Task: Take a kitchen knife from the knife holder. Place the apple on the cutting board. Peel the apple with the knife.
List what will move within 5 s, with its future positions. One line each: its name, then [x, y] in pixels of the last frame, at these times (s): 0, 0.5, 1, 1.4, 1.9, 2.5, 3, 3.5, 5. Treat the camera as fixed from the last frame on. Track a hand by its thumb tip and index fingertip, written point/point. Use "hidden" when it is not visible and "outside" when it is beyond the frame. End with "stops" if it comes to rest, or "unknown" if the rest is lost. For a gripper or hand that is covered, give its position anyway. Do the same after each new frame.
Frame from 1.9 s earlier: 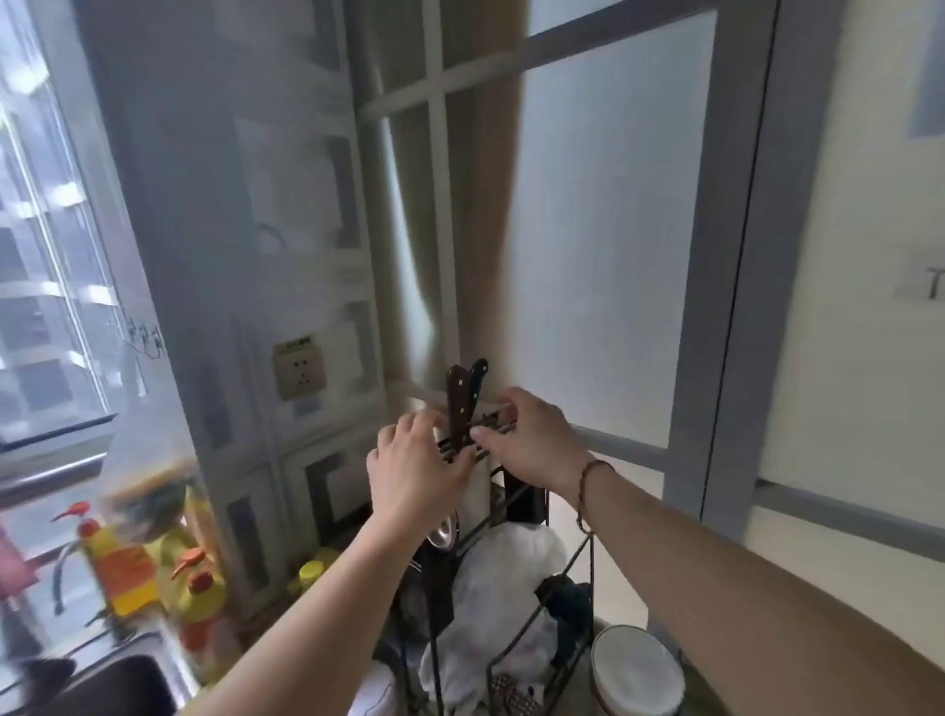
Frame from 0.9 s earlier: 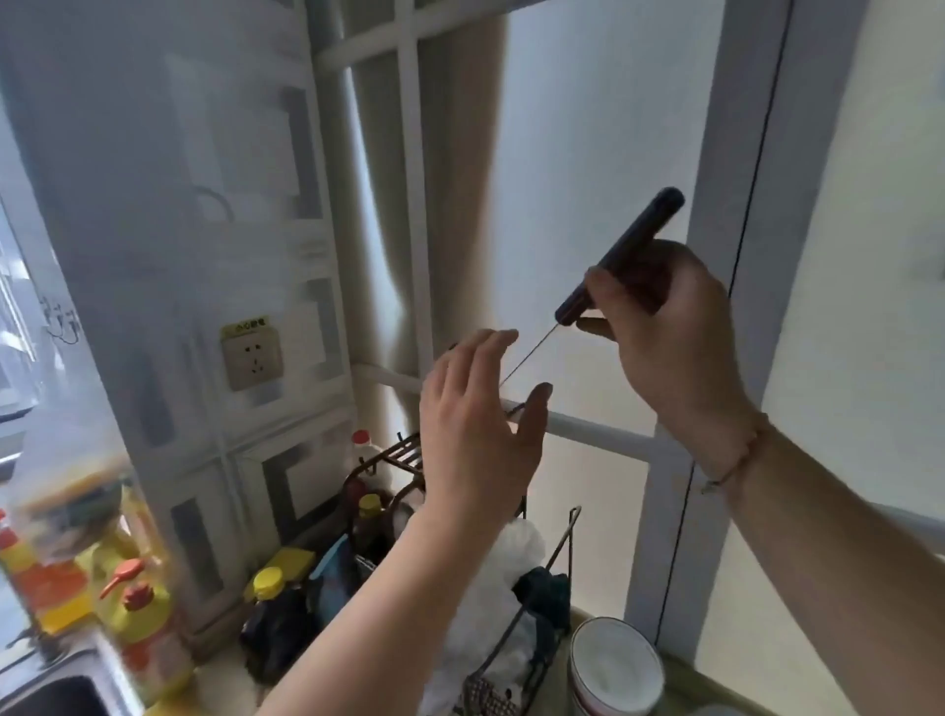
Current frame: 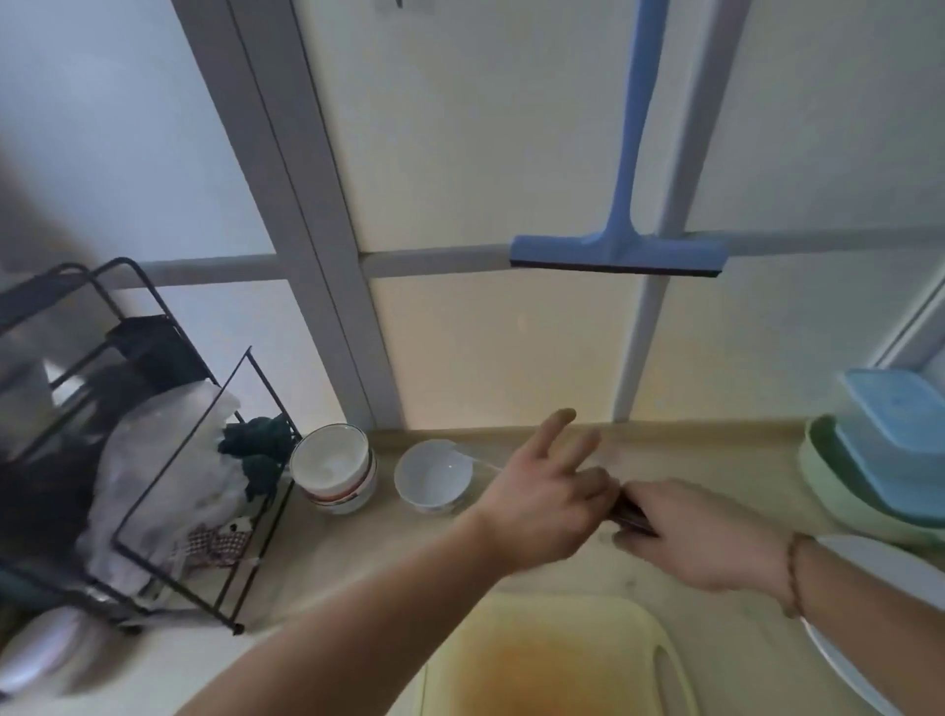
cleaver with brown handle: [608, 505] [648, 519] [636, 553] [629, 586] [614, 605] [605, 585] [566, 630] [540, 681] [543, 703]
apple: [481, 542] [503, 540] [538, 648] [535, 671] [537, 652] [536, 620] [512, 646] [513, 637] [511, 655]
yellow cutting board: [549, 664] [549, 664] [549, 664] [549, 664] [550, 679] [551, 644] stops
left hand: [589, 483]/[599, 477] [508, 588]/[512, 518] [544, 714]/[548, 636] outside/[520, 641] outside/[463, 661] [561, 690]/[548, 608] [532, 659]/[512, 621] [539, 665]/[522, 611] [546, 682]/[534, 649]
right hand: [610, 534]/[628, 531] [667, 588]/[689, 603] [659, 622]/[686, 645] [640, 689]/[667, 688] outside/[654, 648] [629, 659]/[639, 624] [628, 715]/outside outside outside

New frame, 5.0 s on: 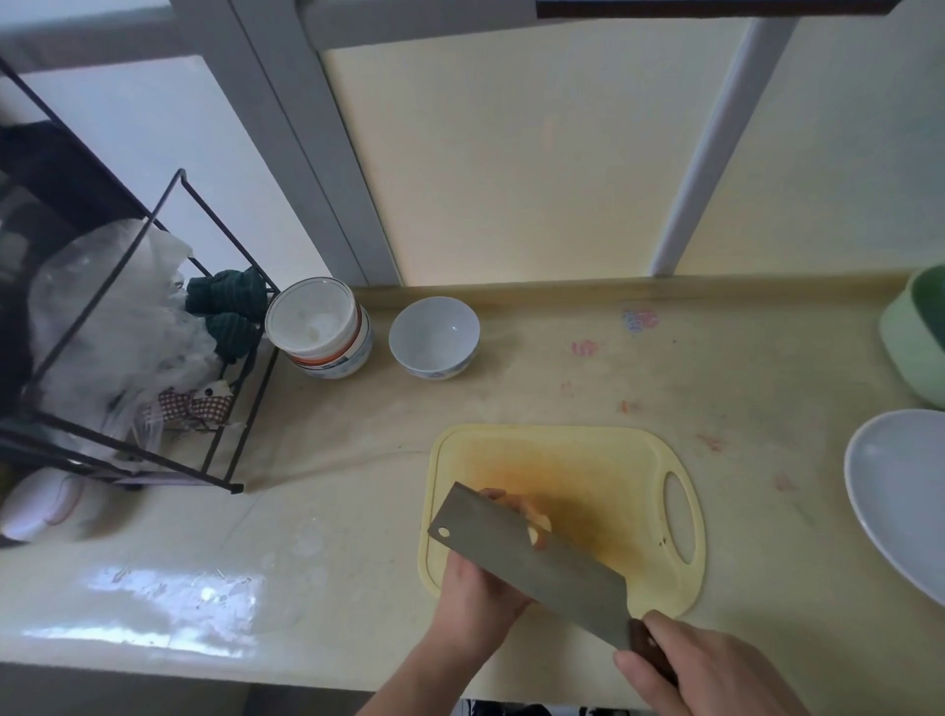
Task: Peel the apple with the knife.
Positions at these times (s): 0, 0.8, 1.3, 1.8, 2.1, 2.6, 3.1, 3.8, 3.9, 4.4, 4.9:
cleaver with brown handle: [549, 576] [547, 571] [543, 551] [543, 577] [545, 576] [537, 573] [563, 528] [527, 569] [537, 545] [522, 585] [527, 544]
apple: [517, 524] [517, 523] [510, 554] [514, 546] [519, 541] [511, 538] [511, 558] [502, 536] [498, 561] [482, 526] [498, 564]
left hand: [554, 555]/[543, 525] [551, 551]/[538, 535] [539, 587]/[504, 513] [544, 577]/[524, 536] [545, 567]/[526, 536] [535, 551]/[524, 530] [521, 576]/[508, 535] [470, 514]/[522, 533] [473, 531]/[517, 543] [450, 495]/[503, 537] [481, 518]/[523, 548]
right hand: [612, 671]/[666, 667] [661, 689]/[670, 657] [625, 636]/[647, 627] [638, 683]/[655, 665] [647, 688]/[663, 668] [633, 682]/[661, 667] [627, 607]/[665, 632] [602, 658]/[642, 651] [624, 637]/[648, 637] [601, 652]/[652, 664] [606, 626]/[632, 640]

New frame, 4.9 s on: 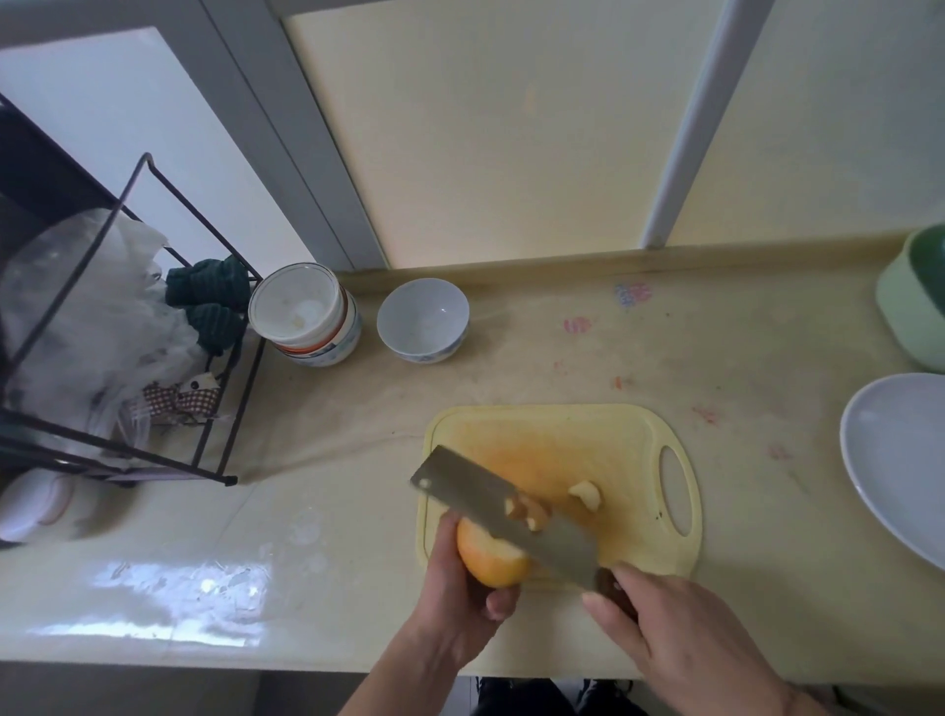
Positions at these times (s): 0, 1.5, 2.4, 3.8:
cleaver with brown handle: [521, 524] [538, 509] [524, 518] [604, 492]
apple: [495, 545] [567, 588] [564, 589] [497, 510]
left hand: [475, 500]/[519, 528] [590, 558]/[566, 485] [586, 551]/[597, 520] [528, 556]/[508, 492]
right hand: [602, 602]/[628, 614] [595, 582]/[622, 581] [587, 610]/[630, 618] [659, 511]/[690, 569]

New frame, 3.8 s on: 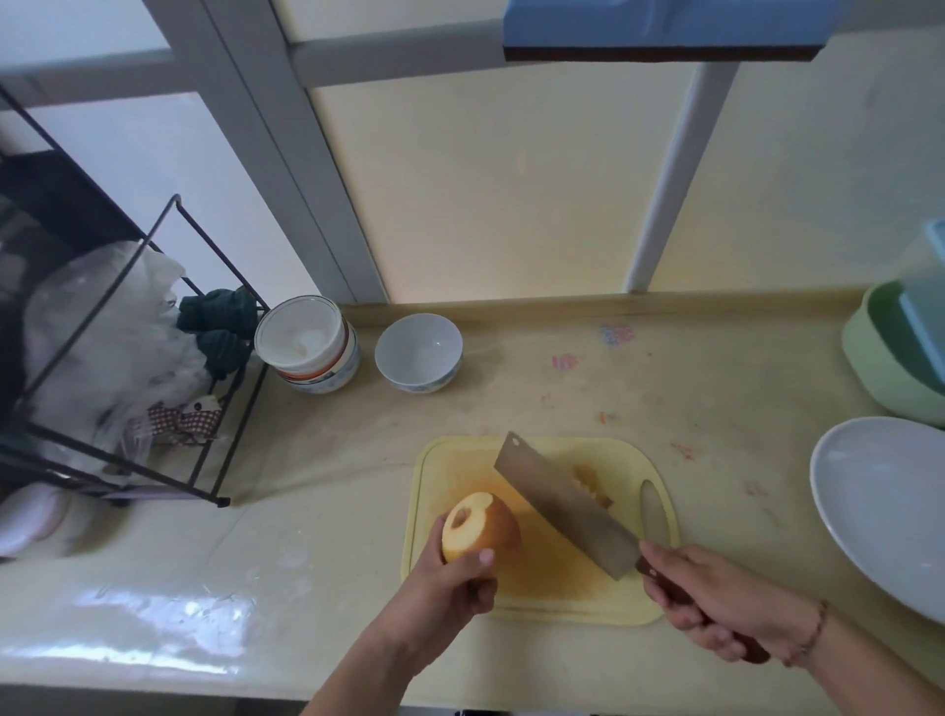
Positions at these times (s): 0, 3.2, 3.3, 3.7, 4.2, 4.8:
cleaver with brown handle: [583, 520] [504, 574] [509, 566] [565, 496] [526, 562] [549, 516]
apple: [480, 534] hidden [501, 524] [507, 558] [512, 521] [521, 551]
right hand: [634, 538]/[664, 597] [574, 636]/[608, 644] [575, 629]/[613, 635] [624, 566]/[651, 603] [597, 627]/[659, 642] [618, 590]/[652, 617]

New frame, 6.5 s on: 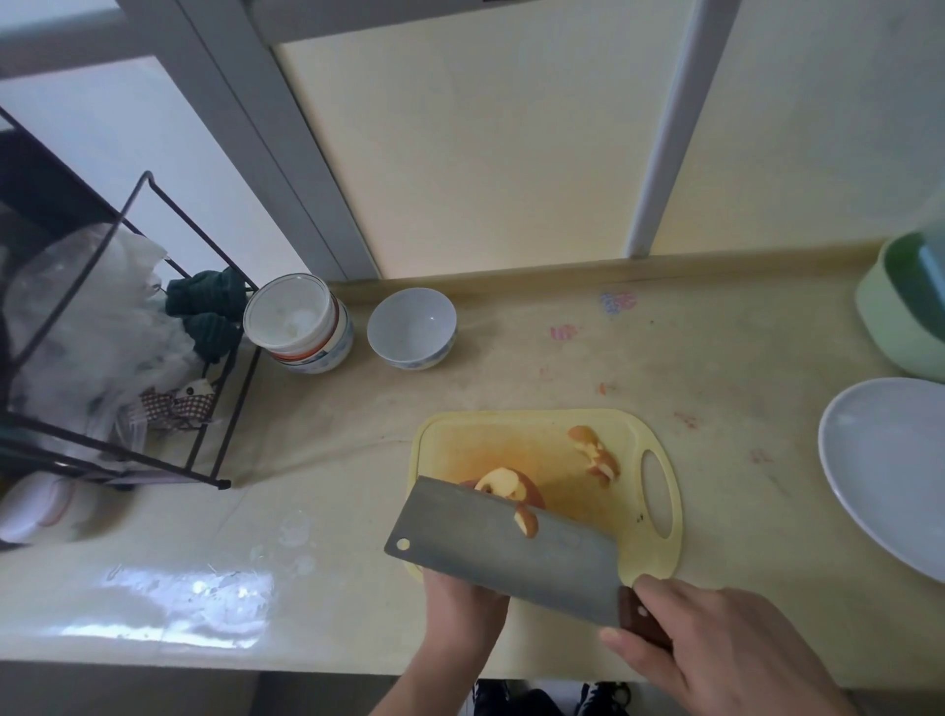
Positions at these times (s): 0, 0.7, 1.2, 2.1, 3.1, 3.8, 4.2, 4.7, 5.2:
cleaver with brown handle: [523, 555] [527, 549] [567, 496] [530, 539] [534, 540] [545, 537] [550, 542] [595, 476] [563, 547]
apple: [505, 499] [502, 497] [510, 522] [502, 494] [502, 494] [502, 505] [504, 510] [506, 515] [495, 510]
left hand: [526, 567]/[488, 511] [545, 526]/[512, 499] [540, 555]/[498, 502] [538, 545]/[509, 495] [531, 542]/[512, 514] [540, 536]/[512, 498] [540, 542]/[509, 504] [524, 554]/[492, 491] [534, 543]/[490, 498]
right hand: [607, 625]/[657, 627] [605, 615]/[665, 625] [646, 569]/[688, 590] [607, 601]/[663, 615] [613, 604]/[677, 620] [623, 595]/[692, 617] [639, 621]/[703, 628] [648, 541]/[693, 587] [652, 639]/[703, 634]

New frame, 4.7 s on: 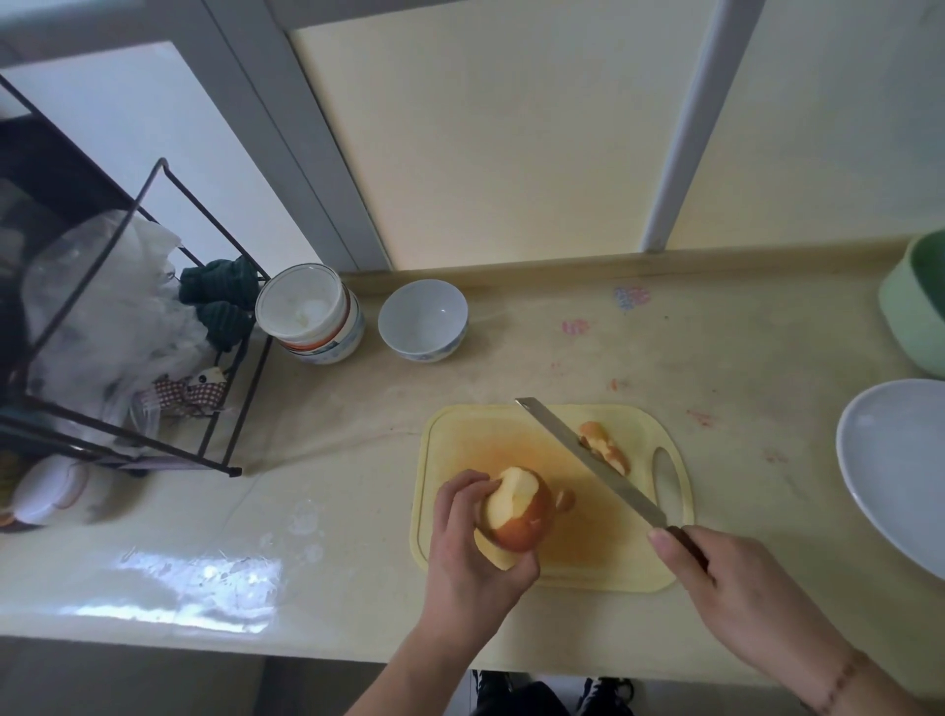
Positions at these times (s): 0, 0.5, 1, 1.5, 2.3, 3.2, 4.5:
cleaver with brown handle: [607, 472] [573, 542] [574, 549] [599, 510] [561, 518] [605, 509] [623, 531]
apple: [515, 509] [505, 503] [504, 501] [514, 509] [499, 499] [457, 505] [561, 453]
left hand: [533, 549]/[502, 485] [543, 538]/[499, 492] [540, 533]/[510, 504] [531, 564]/[499, 501] [501, 532]/[482, 485] [479, 540]/[449, 491] [580, 494]/[576, 449]
right hand: [660, 539]/[704, 587] [663, 638]/[715, 634] [665, 643]/[721, 651] [678, 587]/[718, 611] [646, 603]/[685, 610] [651, 539]/[679, 600] [646, 572]/[691, 599]

